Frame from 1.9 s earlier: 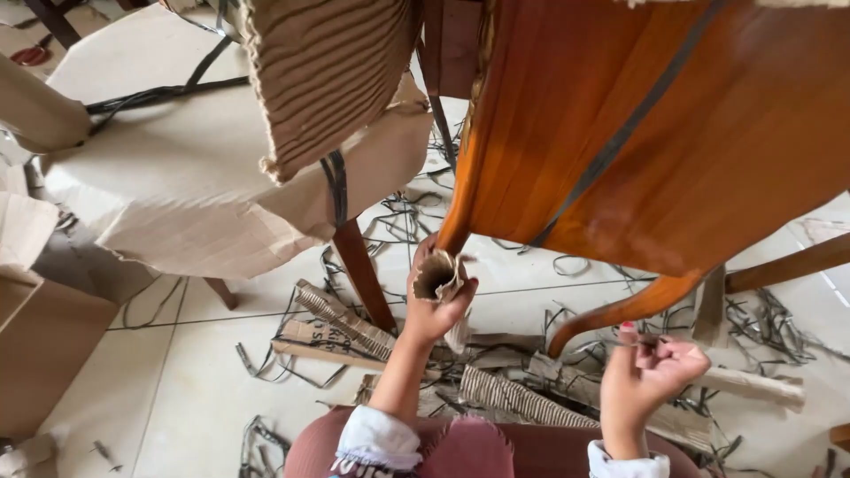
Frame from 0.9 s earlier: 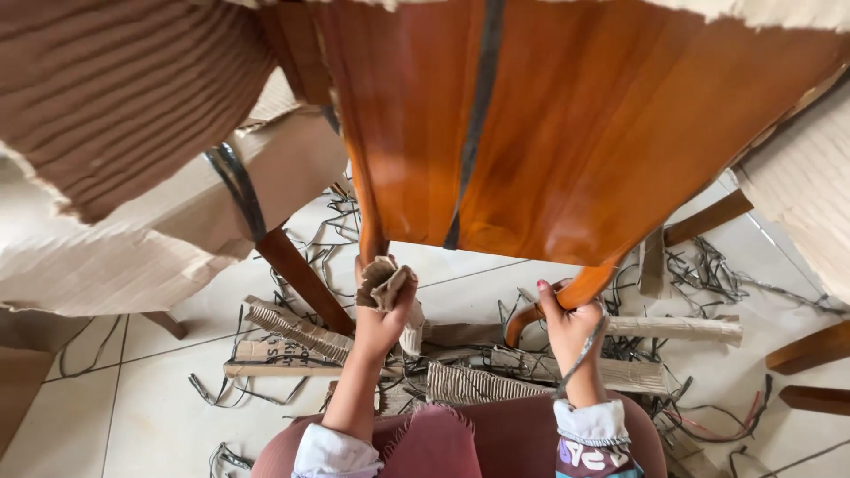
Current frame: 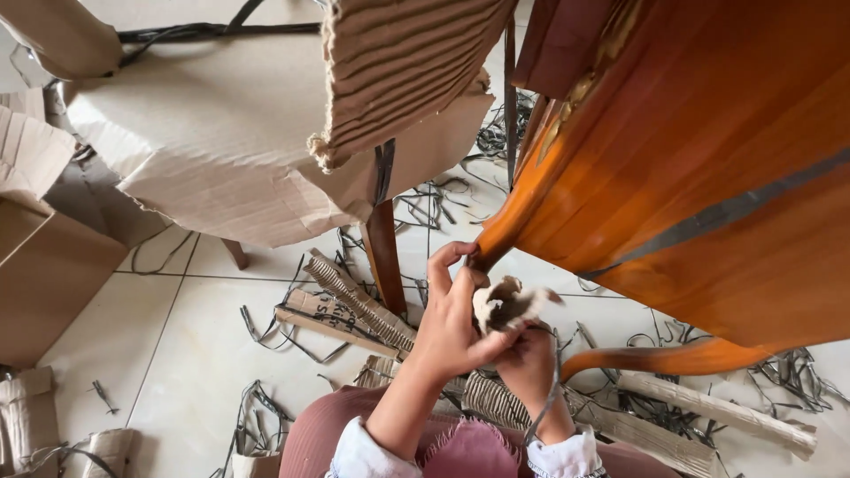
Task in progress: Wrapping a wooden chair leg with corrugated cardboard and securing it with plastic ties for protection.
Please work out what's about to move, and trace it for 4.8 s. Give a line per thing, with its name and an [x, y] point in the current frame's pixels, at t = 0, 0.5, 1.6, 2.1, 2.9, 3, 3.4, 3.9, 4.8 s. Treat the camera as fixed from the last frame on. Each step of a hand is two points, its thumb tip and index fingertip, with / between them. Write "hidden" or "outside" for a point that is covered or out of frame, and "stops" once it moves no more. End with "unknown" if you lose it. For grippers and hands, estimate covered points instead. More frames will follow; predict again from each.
corrugated cardboard sleeve: [505, 309] [493, 278] [469, 285] [467, 289] [469, 285] [469, 284] [469, 284] [479, 275] [474, 274]
black plastic tie: [552, 385] [553, 345] [533, 265] [520, 265] [478, 242] [473, 238] [458, 234] [496, 263] [513, 270]
left hand: [516, 325]/[484, 290] [484, 271]/[445, 236] [480, 267]/[458, 245] [467, 254]/[488, 248] [471, 233]/[471, 235] [470, 232]/[469, 232] [443, 237]/[441, 239] [500, 278]/[498, 276] [493, 278]/[505, 271]
right hand: [489, 335]/[494, 345] [496, 284]/[510, 308] [531, 271]/[531, 264] [508, 250]/[505, 251] [481, 260]/[497, 255] [473, 254]/[495, 270] [473, 246]/[497, 270] [510, 263]/[498, 259] [530, 326]/[516, 292]

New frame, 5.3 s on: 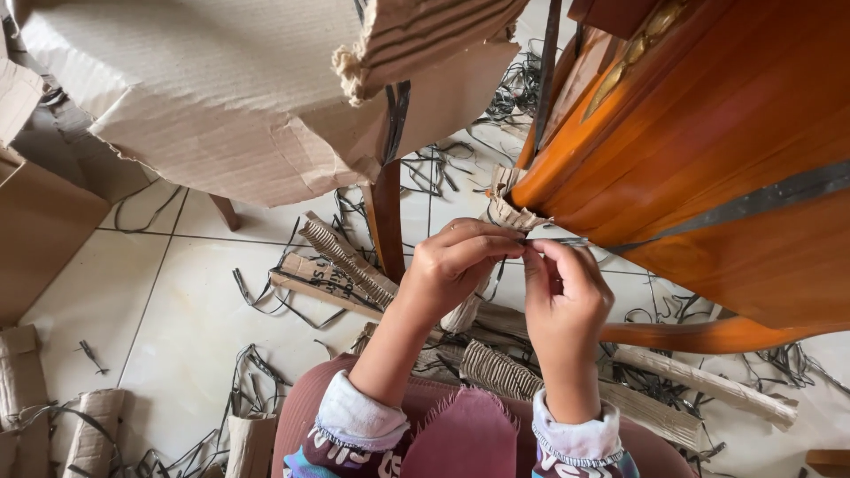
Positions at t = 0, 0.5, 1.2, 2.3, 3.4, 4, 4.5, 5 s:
black plastic tie: [526, 242] [508, 236] [507, 239] [502, 232] [509, 240] [499, 232] stops
left hand: [511, 241]/[526, 250] [508, 254]/[515, 266] [485, 234]/[494, 248] [443, 175]/[465, 198] [490, 228]/[491, 231] [480, 233]/[482, 242] [482, 242]/[495, 245] [495, 230]/[495, 232]
right hand: [530, 245]/[536, 240] [517, 252]/[507, 246] [535, 237]/[522, 259] [536, 256]/[531, 260] [532, 269]/[525, 274] [474, 259]/[467, 251] [498, 242]/[501, 233] [508, 239]/[500, 242]

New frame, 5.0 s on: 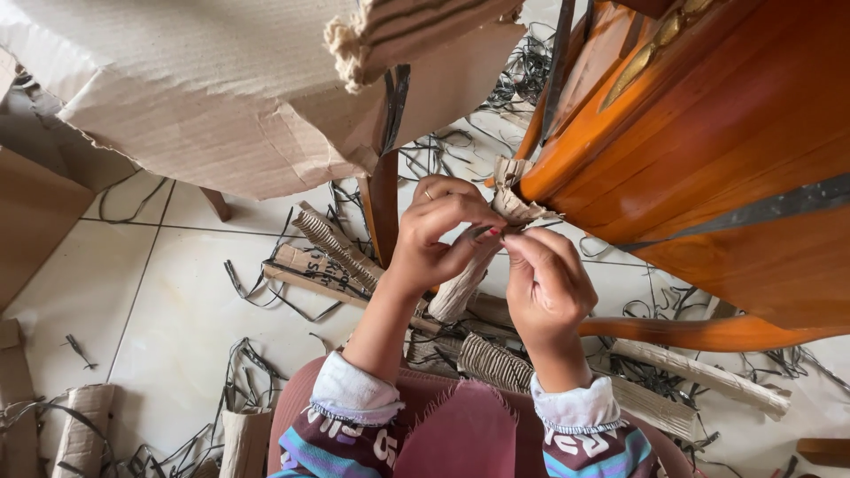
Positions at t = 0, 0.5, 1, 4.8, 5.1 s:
corrugated cardboard sleeve: [475, 260] [475, 260] [475, 260] [475, 260] [493, 249]
black plastic tie: [502, 230] [490, 215] [494, 211] [517, 214] [517, 214]
left hand: [502, 224]/[502, 226] [498, 221]/[489, 208] [489, 228]/[462, 180] outside/[235, 472] [314, 420]/[319, 413]
right hand: [515, 233]/[507, 237] [506, 221]/[492, 224] [516, 227]/[505, 229] [525, 244]/[517, 241] [495, 235]/[484, 233]

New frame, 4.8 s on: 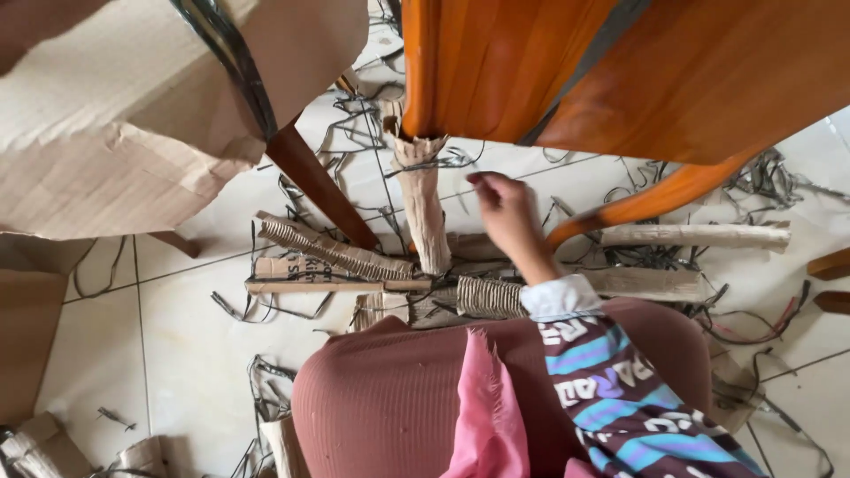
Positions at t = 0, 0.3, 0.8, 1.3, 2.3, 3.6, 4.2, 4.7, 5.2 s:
corrugated cardboard sleeve: [421, 199] [422, 205] [434, 207] [415, 191] [412, 187] [404, 187] stops
black plastic tie: hidden hidden [394, 204] [396, 193] [408, 204] [430, 225] [426, 204] [414, 194] [409, 221]
left hand: outside [320, 420]/[323, 413] [394, 216]/[392, 163] [389, 199]/[392, 189] [405, 221]/[410, 220] [436, 209]/[443, 206] [414, 225]/[428, 235] [410, 225]/[424, 239] [386, 218]/[404, 232]
right hand: [474, 183]/[466, 183] [439, 186]/[429, 188] [416, 216]/[432, 202] [410, 192]/[429, 180] [418, 190]/[423, 181] [458, 204]/[448, 196] [440, 212]/[424, 205] [453, 206]/[449, 188] [457, 215]/[453, 214]

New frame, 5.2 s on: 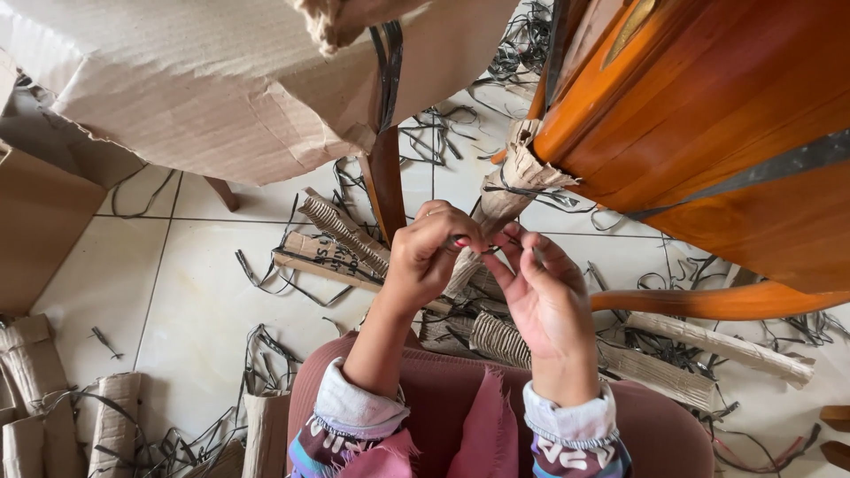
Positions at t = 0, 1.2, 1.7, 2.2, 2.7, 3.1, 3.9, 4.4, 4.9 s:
black plastic tie: [483, 244] [497, 217] [513, 230] [497, 243] [504, 234] [498, 230] [507, 224] [499, 224] [508, 226]
left hand: [473, 236]/[481, 255] [468, 197]/[476, 227] [502, 226]/[506, 225] [508, 237]/[506, 226] [506, 235]/[503, 226] [503, 239]/[503, 227] [503, 231]/[501, 230] [501, 234]/[500, 231] [502, 230]/[508, 222]
right hand: [526, 253]/[523, 250] [543, 198]/[527, 199] [534, 236]/[531, 226] [489, 267]/[484, 267] [522, 241]/[521, 233] [500, 231]/[500, 233] [517, 228]/[516, 225] [508, 231]/[504, 225] [518, 227]/[509, 226]

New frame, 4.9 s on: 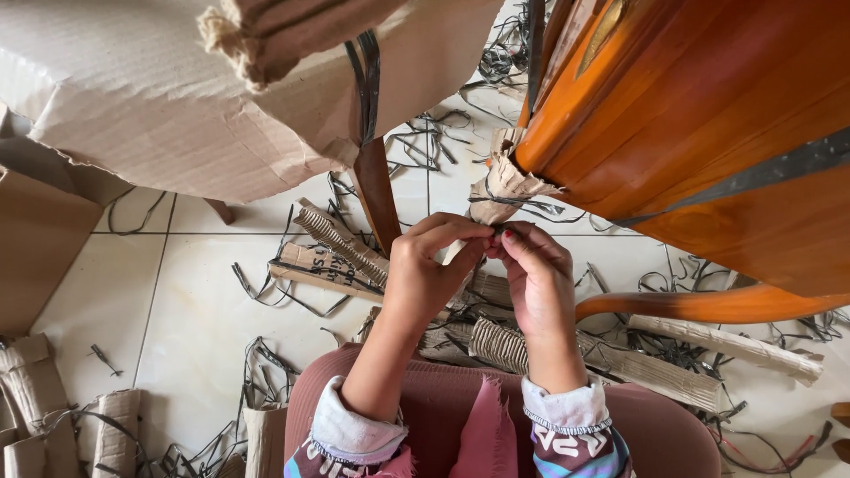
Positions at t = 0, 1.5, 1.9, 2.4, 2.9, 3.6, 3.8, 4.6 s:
black plastic tie: hidden hidden hidden hidden [455, 319] [457, 320] [467, 307] [510, 233]
left hand: [488, 237]/[493, 229] [440, 225]/[448, 222] [406, 284]/[431, 290] [405, 290]/[435, 295] [403, 290]/[432, 291] [395, 284]/[425, 276] [400, 282]/[423, 274] [441, 209]/[454, 209]
right hand: [506, 232]/[498, 231] [559, 234]/[552, 241] [509, 302]/[507, 298] [478, 303]/[479, 312] [460, 324]/[460, 314] [445, 324]/[447, 321] [474, 307]/[473, 307] [513, 237]/[505, 233]

